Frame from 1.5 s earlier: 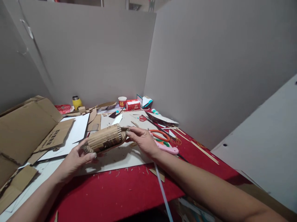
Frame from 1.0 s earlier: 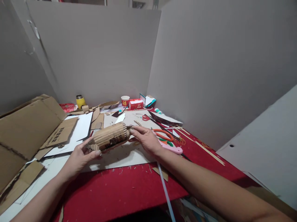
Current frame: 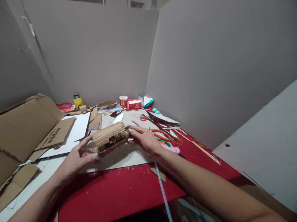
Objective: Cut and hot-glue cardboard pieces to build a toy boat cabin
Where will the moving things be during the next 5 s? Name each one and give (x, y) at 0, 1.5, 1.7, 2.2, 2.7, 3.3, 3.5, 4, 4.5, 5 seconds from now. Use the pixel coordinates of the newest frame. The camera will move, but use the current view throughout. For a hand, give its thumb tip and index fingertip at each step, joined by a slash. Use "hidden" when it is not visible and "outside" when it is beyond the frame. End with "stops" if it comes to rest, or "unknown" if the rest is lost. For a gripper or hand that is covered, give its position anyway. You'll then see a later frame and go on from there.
cardboard toy boat: (109, 139) (115, 173) (118, 170) (119, 168) (118, 168) (116, 169) (116, 171) (120, 168) (116, 163) (104, 163)
left hand: (98, 153)/(91, 135) (123, 141)/(123, 146) (125, 141)/(123, 145) (118, 138)/(122, 141) (118, 142)/(123, 142) (113, 140)/(120, 139) (110, 141)/(117, 139) (117, 142)/(125, 143) (108, 146)/(111, 136) (97, 132)/(104, 131)
right hand: (128, 130)/(125, 129) (126, 140)/(123, 140) (125, 143)/(126, 142) (126, 142)/(127, 141) (126, 141)/(126, 138) (130, 135)/(128, 132) (131, 134)/(129, 131) (133, 133)/(128, 128) (138, 135)/(136, 132) (131, 134)/(131, 131)

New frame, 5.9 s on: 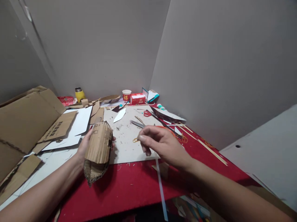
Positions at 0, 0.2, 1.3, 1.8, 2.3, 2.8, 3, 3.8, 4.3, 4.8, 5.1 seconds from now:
cardboard toy boat: (98, 150) (97, 148) (97, 141) (110, 143) (111, 146) stops
small cardboard piece: (162, 170) (162, 170) (177, 152) (134, 139) (130, 147) (124, 143) (106, 132) (143, 180) (149, 174) (156, 168) (160, 164)
scissors with green and orange handles: (145, 127) (145, 127) (145, 127) (145, 127) (145, 127) (145, 127) (145, 127) (155, 129) (154, 127) (164, 113) (178, 105)
left hand: (100, 129)/(112, 131) (98, 128)/(110, 130) (99, 127)/(105, 130) (113, 121)/(112, 127) (133, 148)/(128, 136) (128, 146)/(124, 146) (113, 137)/(110, 137) (147, 181)/(149, 185) (162, 182)/(166, 186) (160, 180)/(161, 182) (158, 159)/(158, 162)
right hand: (139, 136)/(141, 142) (155, 143)/(155, 147) (177, 150)/(182, 153) (138, 145)/(139, 143) (135, 155)/(135, 153) (131, 151)/(128, 149) (154, 125)/(149, 125) (171, 139)/(166, 135) (172, 133)/(167, 132) (178, 114)/(175, 115) (177, 114)/(179, 113)

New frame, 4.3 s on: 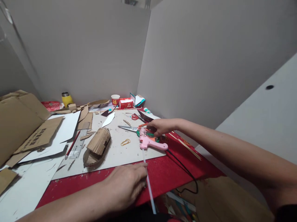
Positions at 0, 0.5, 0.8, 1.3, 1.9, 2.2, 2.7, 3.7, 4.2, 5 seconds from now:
small cardboard piece: (133, 175) (138, 168) (141, 164) (103, 118) (105, 123) (108, 126) (111, 129) (113, 121) (118, 128) (116, 134)
scissors with green and orange handles: (140, 130) (147, 117) (157, 109) (146, 141) (139, 147) (144, 152) (146, 153) (147, 152) (147, 153) (150, 152)
left hand: (146, 183)/(149, 186) (145, 181)/(146, 183) (141, 160)/(141, 164) (103, 117)/(97, 116) (112, 123)/(108, 120) (114, 127)/(111, 122) (119, 130)/(112, 126) (114, 124)/(109, 120) (121, 130)/(112, 130) (124, 132)/(118, 123)
right hand: (156, 136)/(152, 135) (160, 118)/(158, 118) (158, 118)/(160, 117) (139, 149)/(138, 145) (135, 160)/(136, 153) (139, 161)/(144, 160) (141, 164)/(152, 164) (140, 164)/(139, 156) (139, 162)/(143, 160) (143, 161)/(150, 162)

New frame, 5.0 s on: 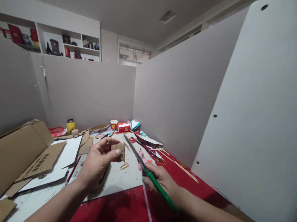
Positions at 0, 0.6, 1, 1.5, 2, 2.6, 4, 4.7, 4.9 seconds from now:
small cardboard piece: (118, 152) (118, 149) (121, 152) (122, 154) (101, 144) (116, 169) (110, 169) (108, 167) (110, 174)
scissors with green and orange handles: (145, 169) (140, 172) (141, 174) (144, 173) (149, 149) (154, 151) stops
left hand: (123, 150)/(119, 144) (120, 145)/(113, 144) (123, 148)/(115, 147) (123, 147)/(116, 145) (101, 142)/(96, 137) (116, 171)/(111, 166) (98, 178)/(94, 177) (102, 179)/(100, 175) (107, 175)/(104, 167)
right hand: (141, 178)/(147, 181) (134, 184)/(133, 178) (135, 183)/(136, 181) (141, 181)/(145, 186) (154, 151)/(157, 152) (141, 160)/(138, 158) (112, 169)/(115, 170) (111, 167)/(113, 168) (111, 173)/(114, 174)

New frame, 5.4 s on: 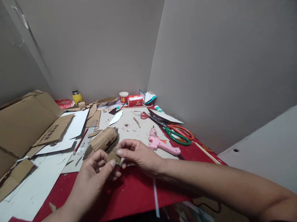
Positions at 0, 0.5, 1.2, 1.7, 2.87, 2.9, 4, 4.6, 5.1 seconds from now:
small cardboard piece: (114, 158) (113, 147) (110, 163) (104, 164) (118, 163) (118, 163) (115, 159) (108, 149) (117, 157)
pink hot glue gun: (159, 143) (159, 143) (157, 141) (164, 136) (127, 149) (127, 149) (129, 147) (143, 138) (136, 133)
left hand: (115, 158)/(110, 165) (99, 152)/(96, 154) (111, 166)/(112, 163) (106, 167)/(102, 172) (106, 171)/(116, 166) (106, 172)/(116, 166) (104, 169)/(114, 162) (105, 152)/(103, 152) (116, 158)/(110, 161)
right hand: (116, 151)/(118, 151) (115, 143)/(116, 136) (159, 147)/(159, 142) (168, 140)/(165, 134) (124, 156)/(132, 156) (124, 155)/(132, 156) (127, 153)/(130, 154) (143, 141)/(147, 142) (128, 152)/(128, 152)

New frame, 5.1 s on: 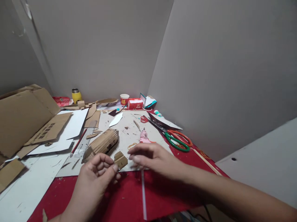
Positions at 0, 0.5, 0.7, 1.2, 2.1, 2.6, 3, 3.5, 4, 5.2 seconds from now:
cardboard toy boat: (102, 144) (102, 144) (105, 141) (105, 140) (105, 141) (105, 142) (104, 141) (103, 144) (101, 148) (112, 149)
small cardboard piece: (120, 161) (113, 149) (111, 148) (112, 150) (111, 149) (112, 149) (111, 150) (111, 151) (111, 150) hidden
left hand: (120, 163)/(113, 166) (101, 131)/(102, 129) (106, 134)/(108, 132) (110, 140)/(107, 131) (108, 141)/(107, 132) (108, 141)/(107, 133) (109, 138)/(107, 133) (99, 134)/(99, 132) (89, 156)/(87, 148) (92, 164)/(93, 148)
right hand: (133, 156)/(131, 157) (112, 146)/(119, 152) (111, 146)/(117, 150) (111, 145)/(116, 150) (110, 144)/(118, 147) (113, 152)/(120, 151) (111, 147)/(116, 152) (117, 147)/(122, 155) (124, 137)/(124, 137) (127, 171)/(118, 169)

